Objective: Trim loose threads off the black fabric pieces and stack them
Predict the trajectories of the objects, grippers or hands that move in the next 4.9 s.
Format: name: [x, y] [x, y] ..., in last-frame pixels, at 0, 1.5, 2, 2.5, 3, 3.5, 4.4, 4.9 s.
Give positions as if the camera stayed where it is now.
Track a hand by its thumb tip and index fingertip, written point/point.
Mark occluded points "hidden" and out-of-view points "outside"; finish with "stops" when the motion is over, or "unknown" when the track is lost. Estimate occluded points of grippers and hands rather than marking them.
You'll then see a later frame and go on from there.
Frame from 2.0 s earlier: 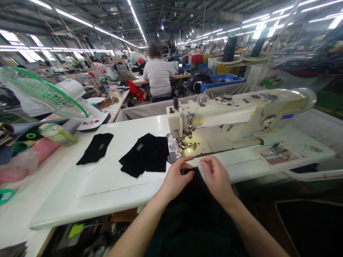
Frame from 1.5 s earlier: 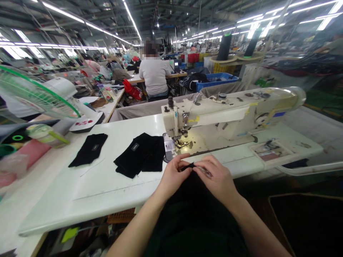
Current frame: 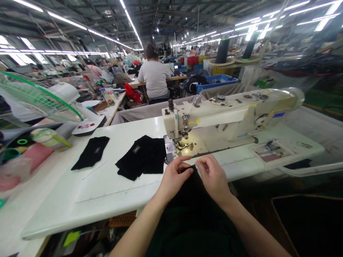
metal thread snips: [205, 168] [196, 168] [204, 170] [211, 164] [202, 166] [195, 164] [205, 169] [206, 175]
black fabric piece with label: [192, 181] [189, 184] [190, 184] [188, 181] [188, 180] [189, 182] [188, 179] [189, 173]
left hand: [194, 170]/[192, 158] [193, 171]/[191, 158] [194, 171]/[190, 158] [190, 165]/[185, 155] [190, 165]/[185, 154] [191, 166]/[187, 155] [189, 163]/[186, 154] [192, 166]/[193, 166]
right hand: [199, 162]/[198, 166] [195, 167]/[192, 168] [195, 165]/[195, 168] [202, 161]/[202, 157] [197, 166]/[194, 162] [198, 165]/[194, 162] [194, 170]/[198, 173] [193, 172]/[190, 169]

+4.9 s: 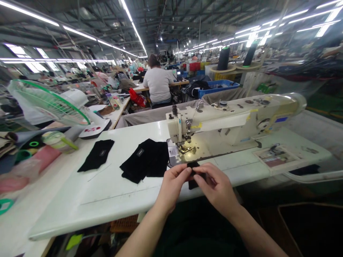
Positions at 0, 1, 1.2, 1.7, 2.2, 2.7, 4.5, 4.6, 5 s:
metal thread snips: [209, 178] [222, 156] [206, 173] [211, 168] [210, 166] [216, 165] hidden [254, 147] [218, 166]
black fabric piece with label: [192, 176] [191, 183] [191, 184] [187, 178] [188, 173] [185, 172] hidden [230, 155] [231, 154]
left hand: [195, 169]/[196, 169] [190, 170]/[189, 173] [192, 170]/[190, 175] [173, 158]/[174, 161] [181, 167]/[186, 161] [174, 165]/[182, 160] [143, 157]/[142, 150] [136, 156]/[134, 153] [142, 157]/[137, 157]
right hand: [197, 175]/[193, 172] [211, 160]/[209, 164] [196, 169]/[196, 171] [198, 170]/[198, 163] [201, 165]/[201, 168] [204, 166]/[203, 163] unknown

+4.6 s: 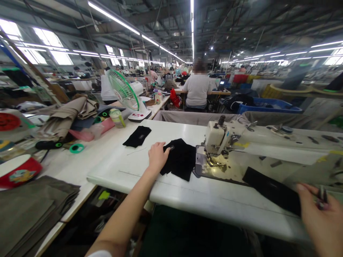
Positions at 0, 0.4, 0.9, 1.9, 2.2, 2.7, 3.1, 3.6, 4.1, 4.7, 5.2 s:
metal thread snips: [323, 198] [255, 196] [245, 196] [227, 178] [242, 180] [241, 182] [240, 182] [235, 182] stops
black fabric piece with label: [171, 153] [172, 154] [173, 157] [206, 190] [206, 186] [205, 184] [203, 184] [199, 183] [197, 184] stops
left hand: [169, 148]/[167, 144] [172, 151]/[167, 149] [178, 154]/[177, 155] [213, 172]/[214, 171] [199, 182]/[196, 179] [189, 171]/[187, 170] [185, 169]/[185, 169] [182, 167]/[181, 167] [180, 168]/[179, 168] stops
right hand: [297, 189]/[298, 190] [243, 187]/[242, 185] [234, 186]/[228, 185] [214, 175]/[213, 173] [226, 176]/[227, 179] [226, 178]/[228, 179] [224, 179]/[226, 180] [221, 178]/[222, 179] [224, 175]/[223, 183] [226, 176]/[225, 185] [225, 177]/[225, 187]

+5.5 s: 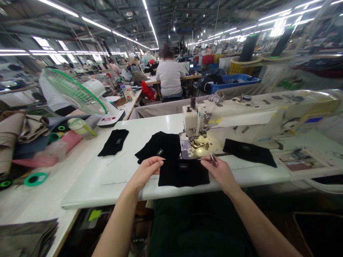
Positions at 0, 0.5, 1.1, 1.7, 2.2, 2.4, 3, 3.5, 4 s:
metal thread snips: [214, 160] [199, 181] [194, 181] [185, 165] [180, 165] [180, 166] [182, 166] [182, 171] [189, 164]
black fabric piece with label: [184, 173] [170, 182] [168, 179] [166, 182] [162, 183] [162, 182] [164, 182] [157, 179] [159, 175]
left hand: [166, 163]/[165, 162] [163, 151]/[164, 152] [164, 149]/[165, 151] [158, 156]/[158, 160] [153, 159]/[154, 161] [152, 158]/[154, 160] [149, 156]/[155, 158] [148, 155]/[148, 157] [145, 157]/[145, 158]
right hand: [202, 160]/[203, 162] [186, 188]/[192, 187] [183, 191]/[189, 189] [175, 172]/[178, 174] [173, 175]/[173, 174] [174, 176]/[172, 174] [175, 175]/[172, 171] [174, 183]/[172, 177] [180, 173]/[178, 166]

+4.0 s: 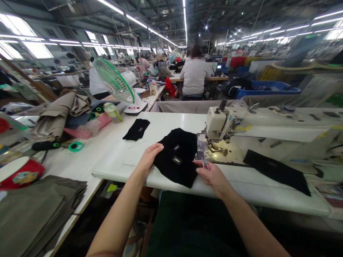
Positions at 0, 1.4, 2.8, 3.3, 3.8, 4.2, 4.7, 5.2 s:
metal thread snips: [205, 164] [196, 182] [208, 161] [211, 159] [207, 159] [208, 156] [212, 155] [212, 155]
black fabric piece with label: [175, 166] [177, 164] [189, 172] [186, 167] [183, 166] [187, 164] [189, 162] [186, 155]
left hand: [166, 147]/[164, 149] [165, 151]/[162, 149] [175, 142]/[183, 149] [184, 155]/[184, 151] [180, 154]/[180, 151] [180, 156]/[179, 149] [180, 156]/[178, 147] [175, 154]/[172, 143]
right hand: [196, 170]/[193, 163] [197, 179]/[186, 174] [194, 162]/[198, 164] [198, 160]/[196, 158] [192, 161]/[193, 158] [196, 158]/[194, 156] [201, 158]/[198, 155] [200, 155]/[200, 155]

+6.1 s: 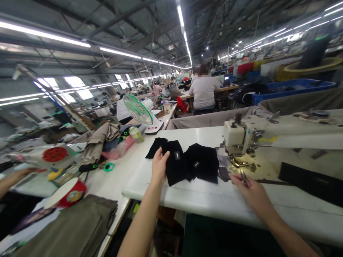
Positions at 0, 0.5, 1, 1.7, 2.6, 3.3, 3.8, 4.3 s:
metal thread snips: [245, 180] [243, 182] [243, 181] [235, 179] [239, 176] [241, 173] stops
black fabric piece with label: [175, 163] [159, 148] stops
black fabric piece with label: [196, 163] [196, 163] [197, 158] [209, 172] [210, 172] [212, 172] stops
left hand: [171, 152]/[168, 146] [173, 140]/[172, 140] [196, 150]/[192, 151] [194, 163]/[193, 158] [188, 159]/[187, 157] [188, 160]/[187, 158] stops
right hand: [231, 176]/[230, 177] [232, 178]/[230, 180] [233, 176]/[229, 180] [220, 180]/[221, 177] [226, 180]/[224, 172] [228, 174]/[229, 175] [229, 172]/[229, 176] [230, 171]/[230, 176]

